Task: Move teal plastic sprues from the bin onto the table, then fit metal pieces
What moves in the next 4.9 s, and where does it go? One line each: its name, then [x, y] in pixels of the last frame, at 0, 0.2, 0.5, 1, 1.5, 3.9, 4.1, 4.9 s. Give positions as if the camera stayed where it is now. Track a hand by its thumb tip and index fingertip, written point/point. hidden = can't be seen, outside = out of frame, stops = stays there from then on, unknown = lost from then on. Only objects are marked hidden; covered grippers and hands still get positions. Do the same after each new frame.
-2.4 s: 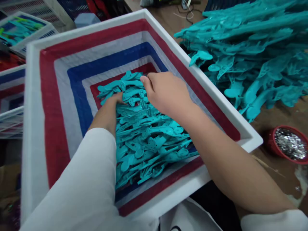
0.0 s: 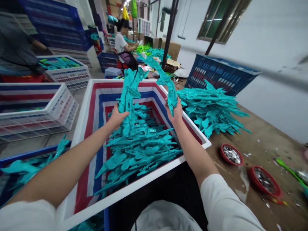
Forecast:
teal plastic sprue: [166, 82] [190, 78] [208, 86] [211, 86] [211, 86] hidden hidden hidden
bunch of teal plastic sprues: [128, 98] [149, 112] [139, 105] [126, 95] [133, 101] [195, 100] stops
left hand: [130, 113]/[124, 103] [135, 127]/[136, 114] [139, 114]/[138, 114] [133, 103]/[130, 97] [143, 116]/[135, 98] unknown
right hand: [179, 96]/[173, 94] [196, 97]/[194, 91] [198, 95]/[205, 92] [130, 132]/[131, 113] [144, 111]/[140, 109] [147, 152]/[144, 152] [148, 154]/[143, 152] [147, 144]/[142, 144]

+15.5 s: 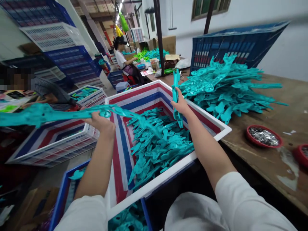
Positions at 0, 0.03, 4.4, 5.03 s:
left hand: [97, 104]/[99, 103] [96, 104]/[96, 103] [150, 123]/[147, 124] [141, 128]/[139, 128]
right hand: [170, 101]/[174, 88] [170, 102]/[174, 88] [166, 149]/[167, 152] [167, 151]/[164, 151]

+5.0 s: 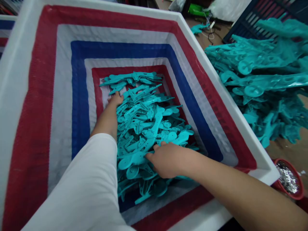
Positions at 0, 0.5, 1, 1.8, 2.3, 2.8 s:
teal plastic sprue: hidden hidden outside outside outside [299, 154]
teal plastic sprue: hidden hidden [113, 10] outside [168, 62] [150, 135]
left hand: [124, 97]/[121, 95] [122, 91]/[117, 88] [132, 25]/[125, 21] [152, 128]/[148, 79] [138, 143]/[163, 112] [122, 147]/[127, 134]
right hand: [157, 168]/[150, 158] [154, 169]/[147, 159] [155, 114]/[152, 93] unknown

